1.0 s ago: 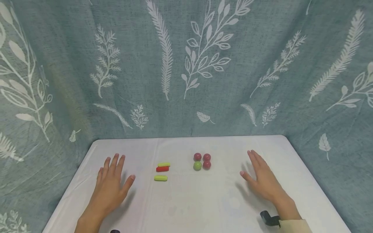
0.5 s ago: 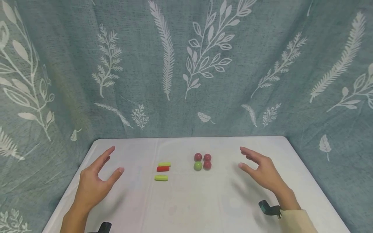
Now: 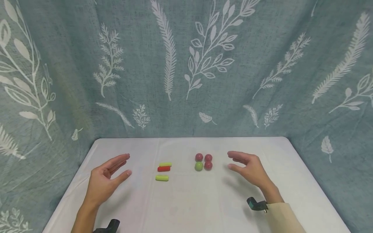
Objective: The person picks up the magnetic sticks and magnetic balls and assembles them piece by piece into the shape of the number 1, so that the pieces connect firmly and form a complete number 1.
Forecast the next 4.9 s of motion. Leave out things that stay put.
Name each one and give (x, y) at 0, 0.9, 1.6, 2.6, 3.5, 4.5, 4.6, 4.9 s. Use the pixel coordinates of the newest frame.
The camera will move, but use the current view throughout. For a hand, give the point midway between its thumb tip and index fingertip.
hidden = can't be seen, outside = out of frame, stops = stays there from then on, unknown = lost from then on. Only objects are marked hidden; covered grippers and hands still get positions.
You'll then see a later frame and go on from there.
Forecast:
yellow-green magnetic stick: (162, 178) (162, 178) (162, 178) (163, 178) (165, 179) (181, 187) (183, 188) (191, 193)
red magnetic ball: (208, 166) (208, 166) (208, 165) (209, 165) (207, 167) (202, 174) stops
left hand: (125, 162) (147, 172) (152, 174) (154, 177) (157, 179) (172, 188) (175, 189) (182, 193)
right hand: (219, 159) (206, 163) (202, 161) (201, 163) (199, 165) (195, 171) stops

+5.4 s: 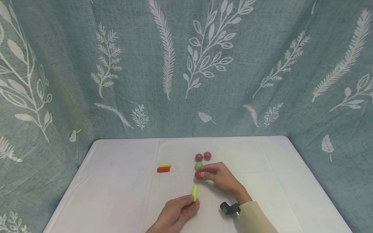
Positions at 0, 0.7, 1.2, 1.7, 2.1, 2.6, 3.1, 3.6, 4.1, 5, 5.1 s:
yellow-green magnetic stick: (195, 193) (196, 186) (196, 186) (195, 186) (199, 186) (207, 185) (207, 185) (209, 178) stops
red magnetic ball: (198, 175) (197, 174) (196, 175) (196, 175) (199, 175) (207, 173) (207, 174) (210, 168) stops
left hand: (187, 193) (188, 187) (188, 186) (187, 187) (189, 189) (180, 184) (173, 177) (174, 169) (182, 164) (193, 163) (193, 163)
right hand: (191, 170) (189, 170) (189, 170) (189, 171) (191, 171) (199, 170) (199, 171) (202, 166) stops

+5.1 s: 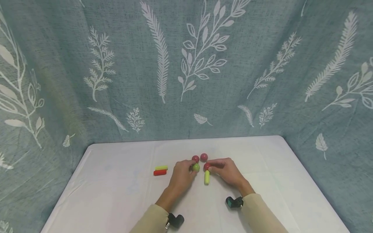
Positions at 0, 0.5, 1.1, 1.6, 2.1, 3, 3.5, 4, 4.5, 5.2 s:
green magnetic ball: (196, 167) (194, 170) (187, 185) (199, 192) (204, 190) stops
left hand: (190, 166) (186, 168) (181, 184) (193, 190) (197, 188) (198, 187) (198, 186) (186, 178) (178, 161) (161, 159)
right hand: (199, 165) (199, 165) (199, 165) (199, 165) (198, 166) (199, 166) (202, 164) (206, 176) (200, 183) (198, 186)

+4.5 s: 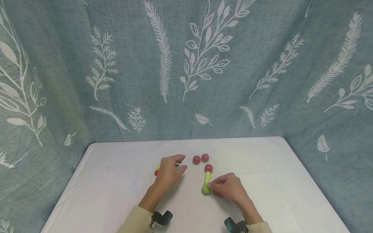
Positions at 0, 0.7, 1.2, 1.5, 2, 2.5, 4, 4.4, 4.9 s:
yellow-green magnetic stick: (207, 179) (207, 179) (207, 179) (208, 179) (208, 179) (208, 180) (201, 179) (198, 179) (197, 179)
red magnetic ball: (209, 168) (209, 169) (209, 169) (209, 169) (209, 170) (209, 169) (202, 169) (198, 169) (197, 170)
green magnetic ball: (206, 190) (205, 190) (206, 190) (206, 190) (206, 191) (206, 191) (200, 191) (197, 191) (196, 191)
red magnetic stick: (156, 173) (156, 173) (156, 173) (156, 173) (161, 173) (161, 173) (190, 206) (196, 207) (197, 205)
left hand: (179, 161) (162, 159) (155, 166) (151, 168) (153, 172) (152, 172) (181, 205) (187, 207) (188, 206)
right hand: (201, 184) (199, 186) (199, 187) (199, 187) (199, 187) (199, 188) (194, 183) (191, 183) (190, 184)

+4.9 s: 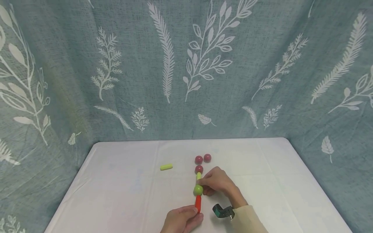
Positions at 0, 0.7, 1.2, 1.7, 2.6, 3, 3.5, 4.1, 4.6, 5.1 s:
yellow-green magnetic stick: (199, 179) (200, 180) (200, 179) (200, 180) (207, 180) (209, 181) (212, 179) (212, 177) stops
red magnetic ball: (199, 170) (201, 170) (201, 170) (201, 170) (208, 170) (209, 171) (212, 169) (213, 167) stops
green magnetic ball: (198, 190) (199, 191) (200, 191) (200, 192) (207, 192) (208, 194) (211, 191) (212, 188) stops
red magnetic stick: (198, 204) (198, 204) (200, 204) (199, 204) (206, 205) (208, 206) (211, 203) (212, 199) stops
left hand: (189, 206) (189, 205) (190, 206) (189, 209) (180, 196) (173, 182) (174, 164) (185, 156) (192, 157) (192, 160)
right hand: (192, 183) (193, 183) (194, 184) (193, 184) (200, 184) (201, 189) (204, 186) (205, 183) stops

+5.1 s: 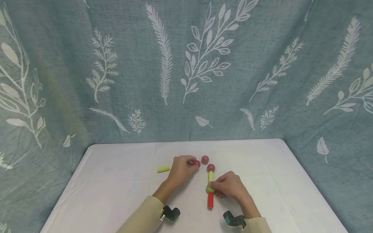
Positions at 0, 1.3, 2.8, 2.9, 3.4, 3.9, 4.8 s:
red magnetic ball: (196, 164) (206, 213) stops
left hand: (190, 163) (201, 209) (204, 207) (203, 206) (169, 177) (154, 165) (156, 167)

